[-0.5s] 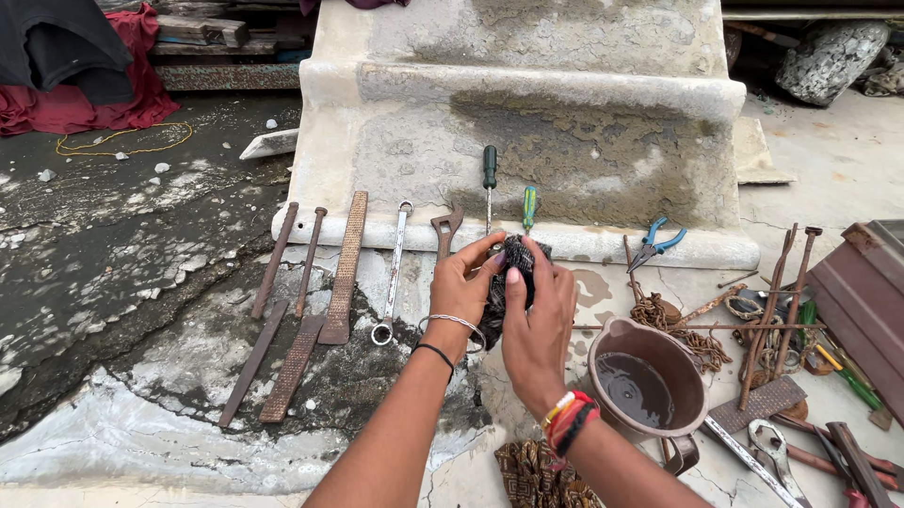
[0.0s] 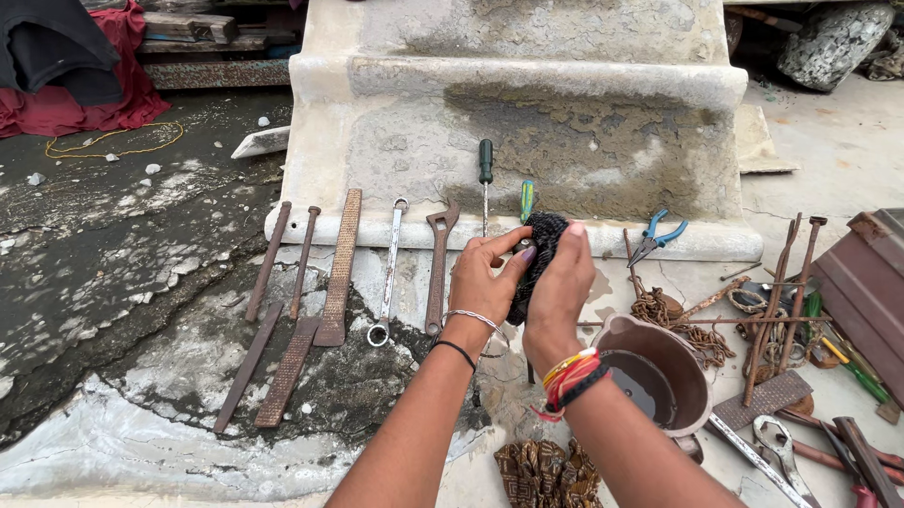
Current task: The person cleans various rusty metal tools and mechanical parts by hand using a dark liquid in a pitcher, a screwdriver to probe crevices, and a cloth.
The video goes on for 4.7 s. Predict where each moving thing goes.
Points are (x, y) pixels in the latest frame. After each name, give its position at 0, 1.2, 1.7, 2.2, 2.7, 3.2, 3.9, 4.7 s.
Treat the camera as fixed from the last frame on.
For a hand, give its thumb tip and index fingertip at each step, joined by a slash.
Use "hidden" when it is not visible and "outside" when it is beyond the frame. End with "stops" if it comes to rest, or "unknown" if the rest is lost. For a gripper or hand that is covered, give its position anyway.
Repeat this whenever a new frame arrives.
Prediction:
dark-handled screwdriver with black shaft: (528, 310) (493, 268) (542, 316) (572, 328) (553, 323) (528, 313) (509, 303) (489, 293)
black patterned wet cloth: (538, 257) (545, 264) (611, 299) (623, 352) (657, 376) stops
brown patterned cloth: (545, 476) (545, 476) (545, 476) (545, 476) (539, 484) (528, 357) (523, 296) (516, 377)
left hand: (531, 254)/(529, 229) (524, 257)/(513, 239) (557, 279)/(563, 242) (597, 305)/(594, 253) (570, 301)/(564, 247) (519, 253)/(521, 233) (505, 237)/(522, 240) (483, 258)/(475, 235)
right hand: (580, 231)/(549, 234) (561, 258)/(544, 257) (606, 305)/(632, 285) (613, 385)/(638, 346) outside/(519, 437) (591, 334)/(582, 319) (554, 239)/(556, 226) (512, 384)/(527, 347)

